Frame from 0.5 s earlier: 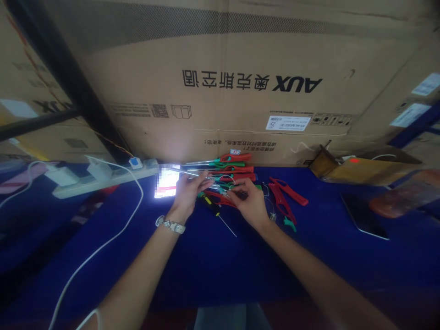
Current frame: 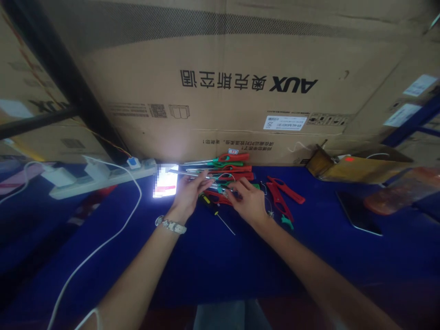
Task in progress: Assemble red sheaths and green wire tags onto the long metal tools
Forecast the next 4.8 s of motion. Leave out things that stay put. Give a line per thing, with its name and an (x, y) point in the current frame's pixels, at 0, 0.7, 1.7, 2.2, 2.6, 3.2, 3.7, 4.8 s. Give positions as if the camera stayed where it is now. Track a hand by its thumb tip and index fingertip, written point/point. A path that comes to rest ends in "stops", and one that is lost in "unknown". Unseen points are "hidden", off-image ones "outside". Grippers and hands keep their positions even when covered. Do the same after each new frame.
left hand: (210, 171)/(205, 175) (209, 170)/(204, 175) (214, 175)/(209, 176) (214, 176)/(209, 178) (212, 176)/(208, 177) (212, 181)/(207, 182) (210, 180)/(204, 181) (198, 181)/(193, 189)
right hand: (228, 188)/(228, 189) (228, 186)/(227, 183) (237, 185)/(236, 181) (223, 196)/(226, 196) (227, 190)/(228, 190) (223, 201)/(225, 201) (223, 201)/(220, 199) (228, 207)/(220, 196)

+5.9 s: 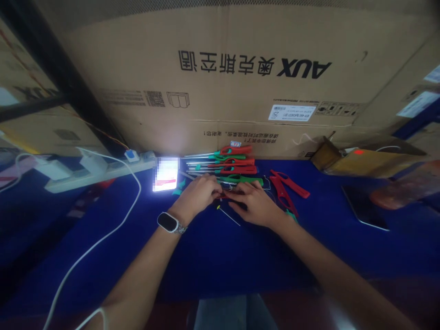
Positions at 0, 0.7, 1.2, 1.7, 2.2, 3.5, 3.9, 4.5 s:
red plastic handle sheath: (224, 194) (229, 193) (234, 195) (235, 197) (229, 201) (227, 205) stops
left hand: (218, 193)/(222, 196) (223, 196)/(227, 199) (225, 197)/(230, 199) (227, 198)/(232, 198) (212, 208)/(226, 204) (223, 209)/(227, 205) (221, 211)/(224, 203) (218, 210)/(221, 207)
right hand: (230, 204)/(223, 194) (234, 206)/(225, 196) (236, 200)/(235, 199) (235, 199)/(234, 202) (234, 196)/(226, 188) (220, 191)/(222, 196) (220, 191)/(218, 197) (230, 196)/(224, 192)

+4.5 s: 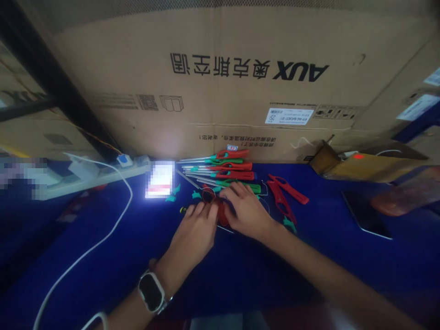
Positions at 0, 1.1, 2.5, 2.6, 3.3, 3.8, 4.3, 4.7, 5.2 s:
long metal tube with wires: (190, 181) (190, 181) (190, 181) (190, 181) (190, 181) (189, 175) (197, 175) hidden hidden
red plastic handle sheath: (222, 212) (226, 210) (228, 206) (227, 207) (230, 212) (230, 212) (230, 212) (227, 204) (226, 201)
small green plastic tag: (197, 195) (197, 195) (197, 195) (197, 195) (196, 188) (195, 192) (195, 196) (195, 198) (210, 193)
left hand: (212, 217)/(216, 215) (213, 214)/(215, 208) (189, 195)/(194, 191) (193, 199)/(199, 193) (193, 188)/(197, 187) (200, 196)/(200, 195) (207, 198)/(206, 195) (197, 200)/(194, 199) (210, 194)/(209, 194)
right hand: (225, 203)/(219, 199) (223, 213)/(228, 212) (222, 210)/(232, 204) (222, 214)/(232, 206) (215, 190)/(218, 188) (200, 185)/(202, 183) (206, 182)/(208, 180) (222, 209)/(231, 204) (222, 205)/(229, 203)

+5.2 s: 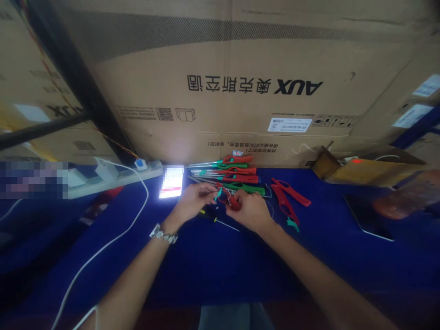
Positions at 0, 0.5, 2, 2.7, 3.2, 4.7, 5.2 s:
long metal tube with wires: hidden hidden hidden hidden (202, 176) (222, 172) (224, 172)
red plastic handle sheath: (233, 202) (234, 198) (234, 199) (238, 208) (235, 211) stops
small green plastic tag: (219, 193) (224, 188) (226, 189) (228, 190) stops
left hand: (219, 195)/(218, 194) (224, 187)/(222, 185) (228, 192)/(225, 192) (232, 196)/(225, 195) stops
right hand: (229, 205)/(236, 203) (227, 199)/(234, 196) (226, 200)/(232, 199) (234, 190)/(238, 192) (203, 176)/(212, 180) (215, 182)/(222, 182) unknown

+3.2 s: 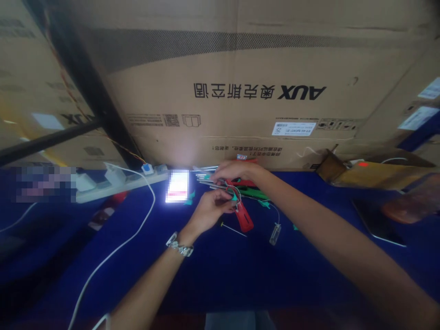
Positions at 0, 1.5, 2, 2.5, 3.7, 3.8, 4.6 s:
long metal tube with wires: (210, 181) (228, 177) (231, 177) (233, 177) (241, 166) (245, 163) (235, 176)
right hand: (210, 181)/(219, 184) (222, 187)/(228, 187) unknown

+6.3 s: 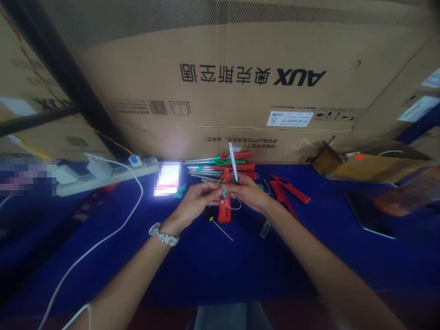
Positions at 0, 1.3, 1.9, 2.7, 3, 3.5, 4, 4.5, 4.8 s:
long metal tube with wires: (234, 162) (254, 157) (253, 159) (246, 159) (241, 159) (233, 153) (238, 153) (245, 152) (252, 156)
red plastic handle sheath: (225, 207) (208, 206) (207, 205) (209, 204) (209, 205) (209, 205) (210, 206) (208, 205) (211, 192)
small green plastic tag: (224, 193) (216, 188) (215, 186) (217, 185) (217, 186) (218, 185) (220, 185) (220, 185) (225, 181)
left hand: (225, 191)/(224, 192) (220, 183)/(212, 187) (219, 181)/(212, 186) (219, 180)/(213, 186) (219, 180)/(214, 186) (221, 180)/(216, 185) (221, 181)/(218, 187) (220, 179)/(219, 186) (226, 205)/(221, 183)
right hand: (221, 185)/(223, 184) (243, 160)/(239, 160) (243, 160)/(238, 161) (234, 164)/(231, 169) (231, 164)/(227, 168) (227, 157)/(221, 162) (230, 155)/(228, 169) (232, 155)/(236, 166) (241, 154)/(245, 167)

